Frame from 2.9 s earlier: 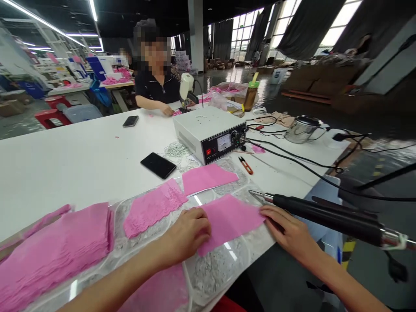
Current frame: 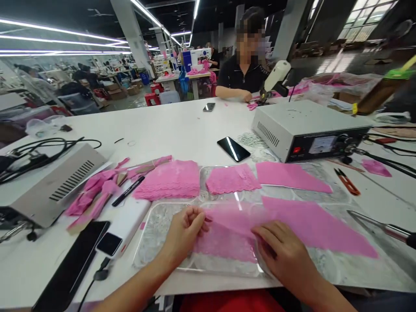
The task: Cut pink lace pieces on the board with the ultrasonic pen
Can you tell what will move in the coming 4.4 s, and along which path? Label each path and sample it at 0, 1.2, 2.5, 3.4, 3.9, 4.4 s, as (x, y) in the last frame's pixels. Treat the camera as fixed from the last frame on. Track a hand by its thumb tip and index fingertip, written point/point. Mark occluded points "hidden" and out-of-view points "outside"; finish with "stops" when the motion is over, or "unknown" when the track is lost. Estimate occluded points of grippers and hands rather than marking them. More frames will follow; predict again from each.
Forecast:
pink lace piece: (224, 227) (221, 218) stops
left hand: (208, 211)/(208, 221) (216, 251)/(232, 243) (300, 223)/(323, 208) (324, 229)/(344, 225) (323, 228)/(342, 224) (323, 229)/(338, 224)
right hand: (263, 235)/(254, 233) (295, 250)/(280, 241) (396, 252)/(371, 229) outside outside outside

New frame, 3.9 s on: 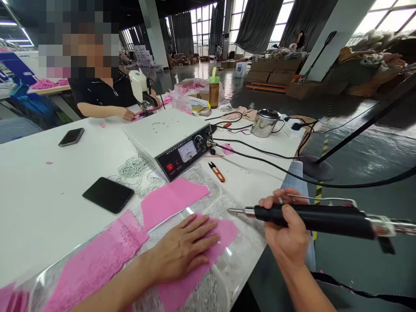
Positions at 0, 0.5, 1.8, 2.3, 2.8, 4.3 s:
left hand: (210, 260)/(221, 237) (210, 261)/(220, 237) (186, 285)/(195, 252) (180, 284)/(191, 258) (181, 284)/(191, 258) outside
right hand: (283, 206)/(286, 195) (298, 222)/(300, 216) (292, 242)/(300, 233) unknown

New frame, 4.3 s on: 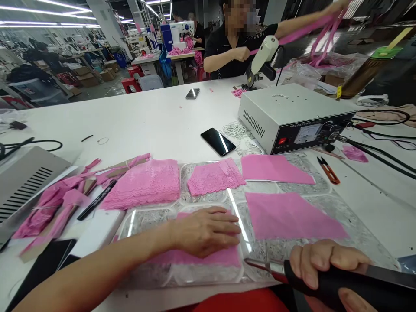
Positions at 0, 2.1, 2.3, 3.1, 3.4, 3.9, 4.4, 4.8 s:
black ultrasonic pen: (354, 285) hidden (212, 264) (159, 269) (160, 269) (193, 247) (221, 211) (217, 209)
left hand: (230, 245)/(238, 244) (159, 248)/(172, 246) (160, 253)/(170, 248) (164, 253)/(172, 244) (163, 253)/(171, 244) (157, 253)/(168, 245) (174, 250)/(187, 235) (175, 254)/(187, 236)

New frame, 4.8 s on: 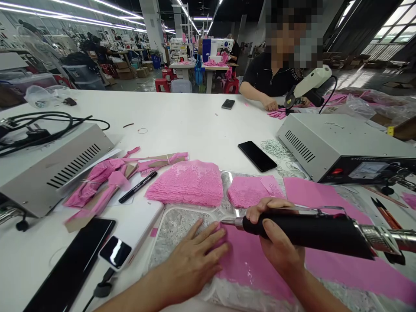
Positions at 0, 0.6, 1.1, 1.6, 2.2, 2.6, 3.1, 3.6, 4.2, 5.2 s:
black ultrasonic pen: (309, 230) (322, 230) outside outside outside outside outside outside outside outside
left hand: (214, 262)/(230, 246) (215, 261)/(230, 246) (214, 252)/(230, 242) (216, 252)/(232, 242) stops
right hand: (264, 217)/(271, 211) (276, 215)/(283, 209) (379, 246)/(383, 239) (366, 242)/(371, 234) (363, 240)/(368, 236) (373, 245)/(376, 238) (408, 278)/(405, 269) (388, 265)/(388, 258) (408, 276)/(405, 266) outside

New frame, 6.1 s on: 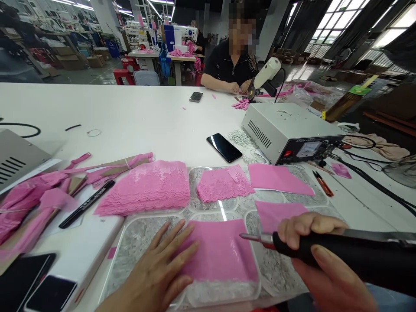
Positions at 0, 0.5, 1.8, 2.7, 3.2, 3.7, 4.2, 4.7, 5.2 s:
black ultrasonic pen: (348, 254) (306, 228) (276, 222) (232, 232) (213, 247) (197, 265) (197, 273) (394, 210) (370, 184)
left hand: (187, 269)/(201, 245) (182, 271)/(194, 250) (178, 294)/(190, 264) outside/(176, 283) outside/(169, 293) outside/(169, 294) outside/(169, 291) (196, 275)/(212, 263) (286, 236)/(284, 227)
right hand: (314, 243)/(313, 236) (266, 219)/(270, 213) (244, 214)/(248, 207) (204, 225)/(210, 222) (191, 240)/(199, 233) (175, 262)/(185, 253) (170, 270)/(179, 264) (341, 199)/(338, 188) (334, 182)/(330, 176)

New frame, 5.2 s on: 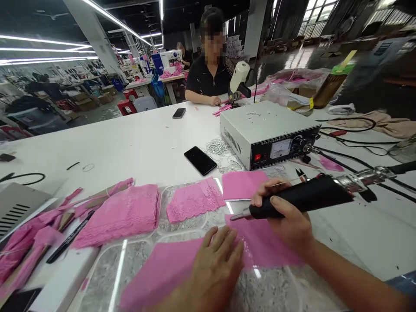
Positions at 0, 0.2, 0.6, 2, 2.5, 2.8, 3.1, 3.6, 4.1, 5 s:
black ultrasonic pen: (302, 197) (294, 198) (361, 186) (405, 214) (396, 210) (397, 211) (359, 212) (292, 202) (280, 202) (296, 211)
left hand: (241, 257)/(244, 246) (243, 259)/(243, 247) (242, 261)/(248, 237) (267, 257)/(274, 231) (267, 256)/(274, 231) (269, 257)/(274, 231) (271, 282)/(271, 241) (235, 290)/(236, 254) (236, 297)/(237, 259) (234, 306)/(238, 283)
right hand: (270, 196)/(270, 189) (266, 197)/(265, 190) (317, 181)/(319, 173) (352, 201)/(351, 193) (344, 197)/(346, 194) (341, 198)/(345, 197) (337, 205)/(348, 198) (261, 198)/(261, 193) (252, 200)/(253, 197) (272, 209)/(270, 203)

